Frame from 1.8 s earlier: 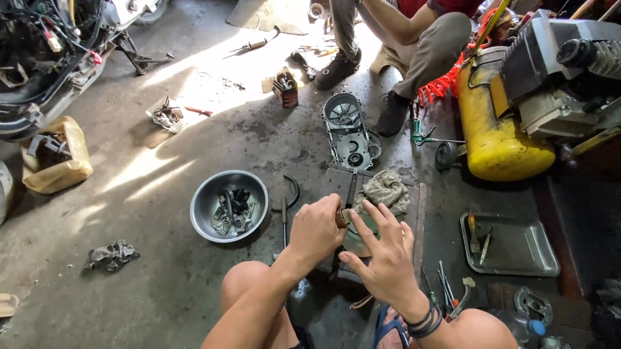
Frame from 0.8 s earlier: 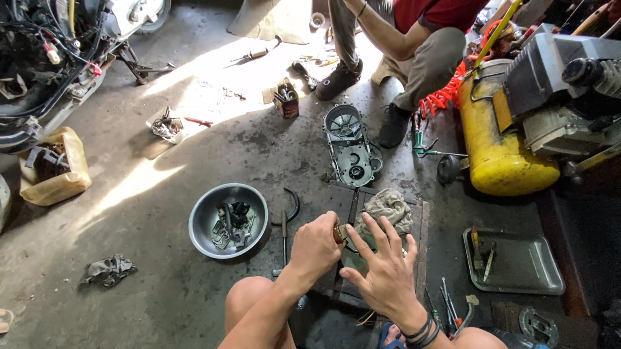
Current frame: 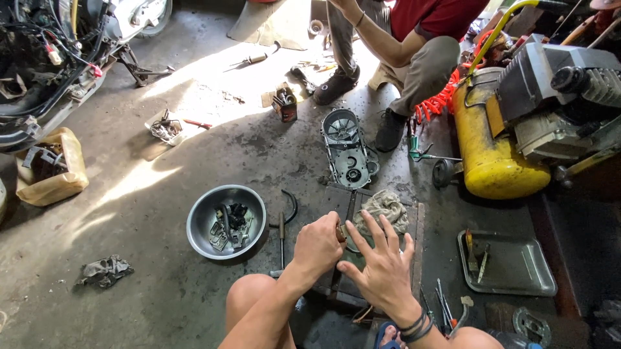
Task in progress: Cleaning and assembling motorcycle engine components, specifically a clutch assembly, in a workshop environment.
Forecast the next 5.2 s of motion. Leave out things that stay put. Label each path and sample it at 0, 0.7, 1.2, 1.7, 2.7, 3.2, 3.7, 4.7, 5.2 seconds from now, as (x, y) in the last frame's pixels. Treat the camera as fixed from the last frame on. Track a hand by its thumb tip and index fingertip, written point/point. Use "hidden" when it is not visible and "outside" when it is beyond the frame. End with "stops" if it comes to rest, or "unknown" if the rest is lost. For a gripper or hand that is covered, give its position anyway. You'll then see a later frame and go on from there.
small brown coil with metal core and wire lead: (342, 233) (342, 229) (342, 230) (342, 228) (323, 215) (330, 214) stops
left hand: (339, 236)/(333, 233) (342, 233)/(334, 230) (341, 233)/(333, 231) (340, 234)/(334, 231) (325, 217)/(314, 216) (328, 221)/(322, 217) (328, 216)/(322, 214) stops
right hand: (338, 265)/(347, 224) (340, 266)/(350, 226) (342, 266)/(349, 228) (339, 261)/(349, 223) (331, 244)/(329, 212) (331, 247)/(336, 209) stops

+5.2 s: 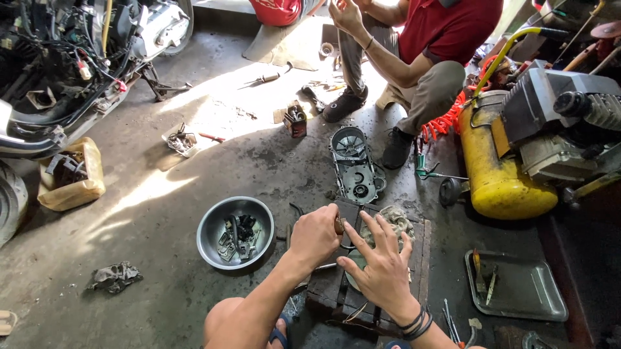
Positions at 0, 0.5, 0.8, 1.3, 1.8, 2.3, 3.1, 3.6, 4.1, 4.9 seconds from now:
small brown coil with metal core and wire lead: (339, 225) (340, 227) (343, 225) (344, 225) (345, 226) (347, 226) (348, 227) (349, 224) (347, 224) (351, 227)
right hand: (339, 260)/(345, 226) (339, 258)/(346, 224) (341, 260)/(349, 223) (346, 258)/(352, 220) (347, 256)/(352, 222) (354, 254)/(355, 220) (352, 260)/(356, 225) (351, 257)/(356, 223) stops

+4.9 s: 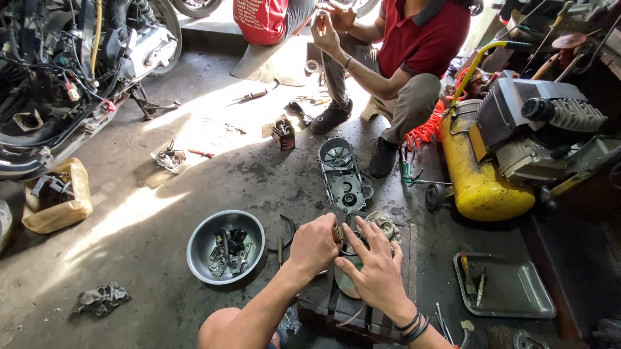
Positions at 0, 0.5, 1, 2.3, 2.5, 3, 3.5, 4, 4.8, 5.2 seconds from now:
right hand: (337, 259)/(343, 227) (352, 259)/(359, 218) (341, 264)/(342, 233) (349, 254)/(345, 235) (349, 252)/(345, 236) (348, 250)/(342, 233) (348, 250)/(343, 233) (352, 253)/(345, 234) (351, 252)/(348, 233) (350, 259)/(347, 237)

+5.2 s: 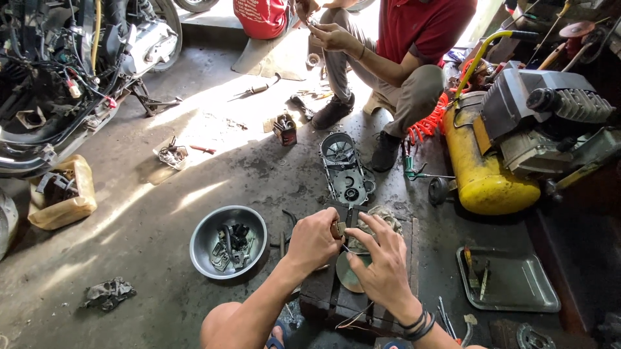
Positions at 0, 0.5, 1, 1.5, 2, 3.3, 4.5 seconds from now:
right hand: (350, 254)/(347, 232) (351, 254)/(348, 229) (352, 254)/(348, 228) (370, 253)/(360, 228) (344, 265)/(344, 225) (344, 259)/(346, 222) (334, 265)/(343, 224)

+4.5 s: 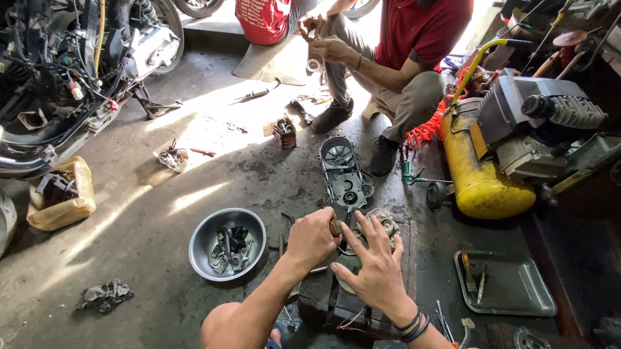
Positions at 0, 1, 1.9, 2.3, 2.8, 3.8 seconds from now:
small brown coil with metal core and wire lead: (336, 227) (337, 229) (336, 230) (337, 232) (341, 236) (348, 242)
left hand: (336, 230)/(328, 230) (336, 233)/(329, 230) (336, 236)/(329, 232) (335, 235)/(329, 233) (336, 238)/(339, 221) (353, 235)/(350, 223)
right hand: (332, 266)/(341, 225) (335, 266)/(343, 227) (334, 267)/(342, 228) (336, 264)/(342, 229) (368, 248)/(363, 228) (364, 259)/(354, 249)

